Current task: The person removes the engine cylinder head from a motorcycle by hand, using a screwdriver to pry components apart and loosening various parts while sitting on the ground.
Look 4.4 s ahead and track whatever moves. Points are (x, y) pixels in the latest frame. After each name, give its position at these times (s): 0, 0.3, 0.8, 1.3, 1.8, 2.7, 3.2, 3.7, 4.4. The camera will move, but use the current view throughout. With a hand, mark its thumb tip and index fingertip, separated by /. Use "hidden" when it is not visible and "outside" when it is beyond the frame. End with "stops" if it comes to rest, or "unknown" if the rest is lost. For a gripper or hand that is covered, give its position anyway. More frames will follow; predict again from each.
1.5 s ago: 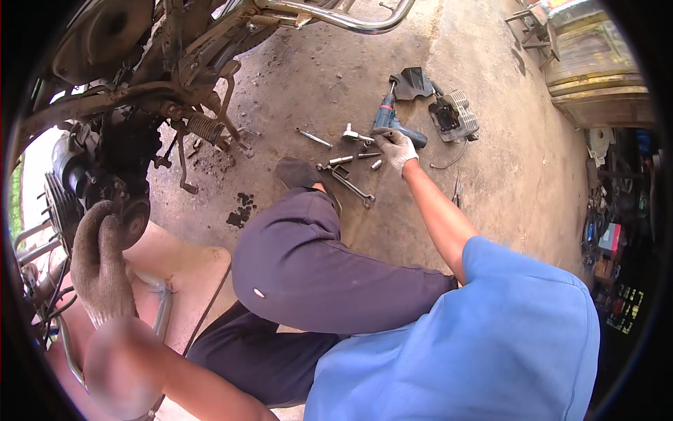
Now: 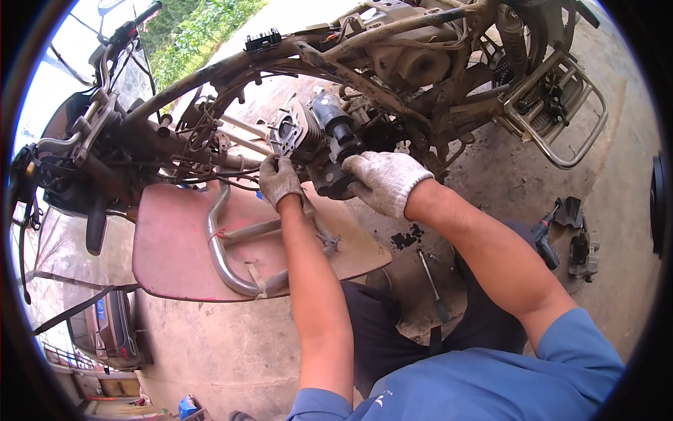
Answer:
left hand: (281, 156)/(277, 156) (279, 156)/(274, 155) (281, 154)/(276, 163) (279, 154)/(274, 162) (281, 155)/(275, 163) (292, 143)/(285, 143) (295, 144)/(289, 140) (298, 136)/(290, 143) (300, 136)/(291, 137)

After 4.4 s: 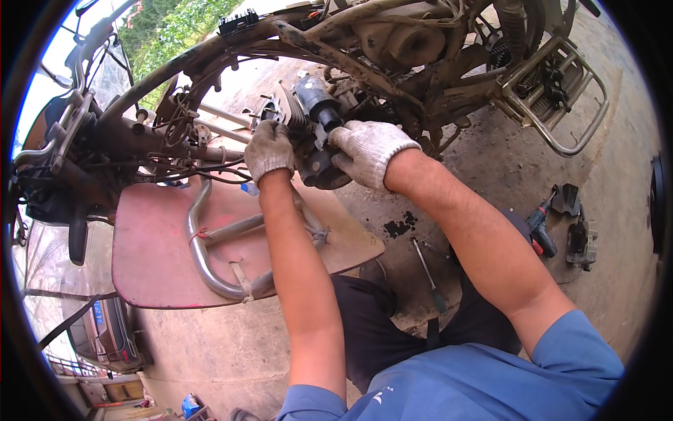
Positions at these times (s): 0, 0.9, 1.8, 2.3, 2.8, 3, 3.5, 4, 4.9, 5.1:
right hand: (339, 161)/(340, 146) (337, 155)/(338, 141) (337, 149)/(339, 133) (346, 123)/(350, 106) (345, 122)/(350, 106) (343, 121)/(348, 106) (341, 125)/(345, 109) (339, 126)/(344, 111) stops

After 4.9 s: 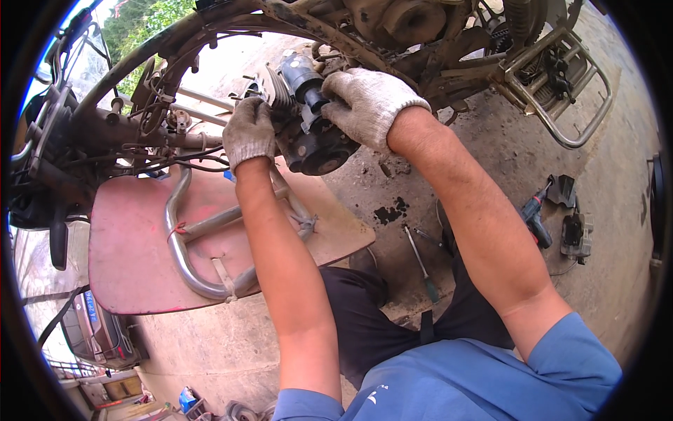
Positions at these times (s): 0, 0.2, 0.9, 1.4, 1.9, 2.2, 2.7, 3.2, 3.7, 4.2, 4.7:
left hand: (270, 93)/(258, 105) (266, 101)/(255, 113) (268, 102)/(254, 114) (236, 105)/(238, 124) (271, 129)/(274, 135) (280, 133)/(280, 140) (271, 127)/(272, 132) (319, 100)/(323, 95) (365, 151)/(363, 145) (365, 171)/(363, 164) (376, 176)/(373, 167)
right hand: (326, 107)/(331, 94) (325, 102)/(333, 95) (323, 110)/(328, 98) (308, 116)/(308, 104) (293, 117)/(296, 107) (302, 115)/(303, 104) (290, 114)/(292, 104) (330, 90)/(337, 74) (495, 199)/(495, 194) (490, 189)/(488, 185) (494, 186)/(494, 183)

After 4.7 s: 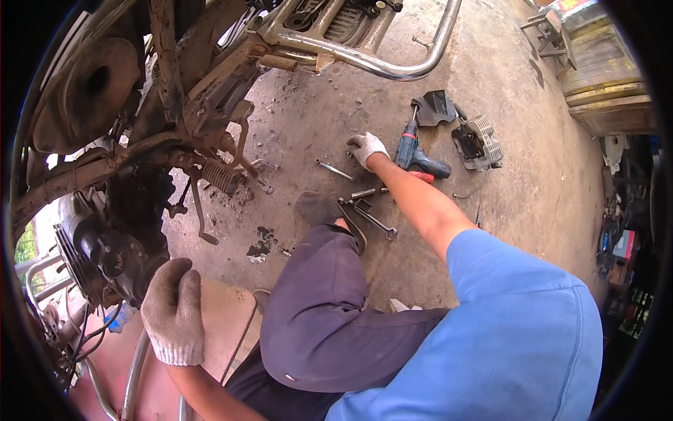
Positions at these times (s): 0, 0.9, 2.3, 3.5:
long green-handled screwdriver: (323, 275) (323, 275) (377, 349) (164, 309)
left hand: (188, 280)/(183, 267) (172, 264)/(168, 238) (159, 297)/(165, 250) (146, 260)/(154, 249)
right hand: (353, 148)/(351, 144) (391, 218)/(391, 212) (471, 288)/(449, 247) (216, 318)/(206, 282)

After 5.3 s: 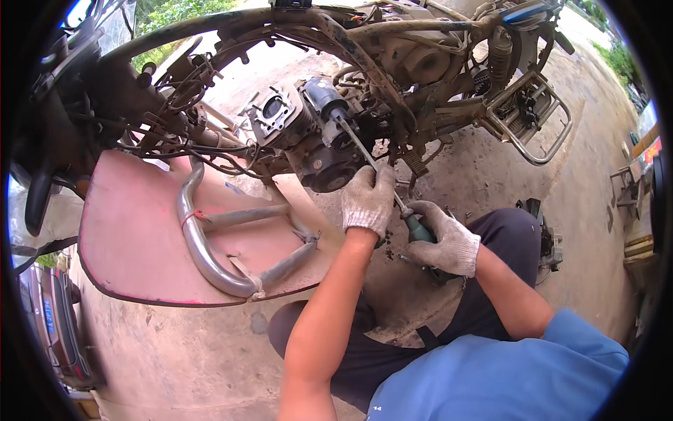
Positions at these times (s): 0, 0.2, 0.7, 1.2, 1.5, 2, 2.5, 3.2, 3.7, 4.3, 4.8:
long green-handled screwdriver: (385, 179) (416, 252) (398, 295) (417, 286) stops
left hand: (380, 164)/(375, 176) (389, 206)/(379, 210) (359, 170)/(351, 172) (238, 152)/(248, 149) (246, 148)/(259, 148) (260, 142)/(264, 142) (263, 144)/(264, 134) (265, 130)/(256, 119) (263, 135)/(254, 128) (258, 132)/(256, 126) (253, 131)/(249, 126)
right hand: (406, 239)/(403, 202) (408, 278)/(412, 272) (415, 307)/(415, 304) (333, 155)/(330, 146) (283, 70)/(294, 65) (289, 83)/(294, 81) (297, 87)/(299, 83) (289, 74)/(289, 75) (282, 115)/(291, 90) (290, 129)/(283, 97) (282, 126)/(275, 104)

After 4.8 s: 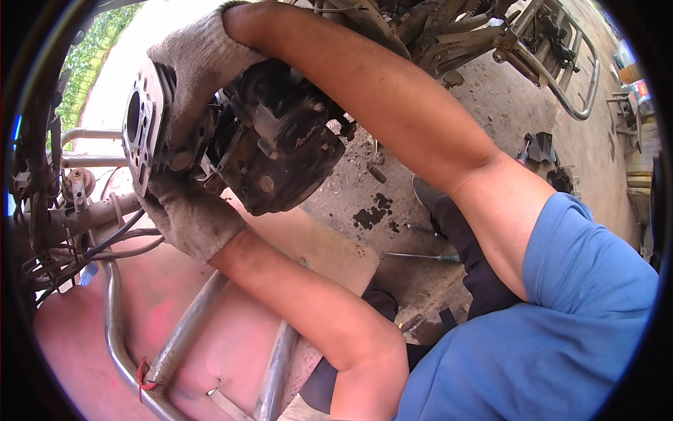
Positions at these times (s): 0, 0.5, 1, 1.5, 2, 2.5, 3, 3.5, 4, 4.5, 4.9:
finned metal engine cylinder block: (163, 126) (161, 132) (161, 127) (105, 146) (162, 217) (465, 261) (454, 261) (471, 261) (450, 256) (430, 275) (433, 272)
left hand: (144, 179)/(145, 159) (140, 192)/(150, 148) (138, 177)/(147, 148) (110, 197)/(119, 160) (161, 334)/(138, 253) (476, 314)/(403, 307) (455, 344)/(407, 327) (447, 341)/(358, 308) (429, 325)/(377, 283) (399, 311)/(365, 273) (412, 305)/(373, 274)
right hand: (179, 152)/(163, 109) (171, 157)/(163, 129) (159, 163)/(156, 135) (143, 186)/(129, 141) (241, 278)/(176, 107) (525, 312)/(462, 196) (488, 274)/(435, 202) (492, 335)/(489, 157) (497, 338)/(535, 165) (493, 334)/(556, 251) (495, 331)/(559, 248)

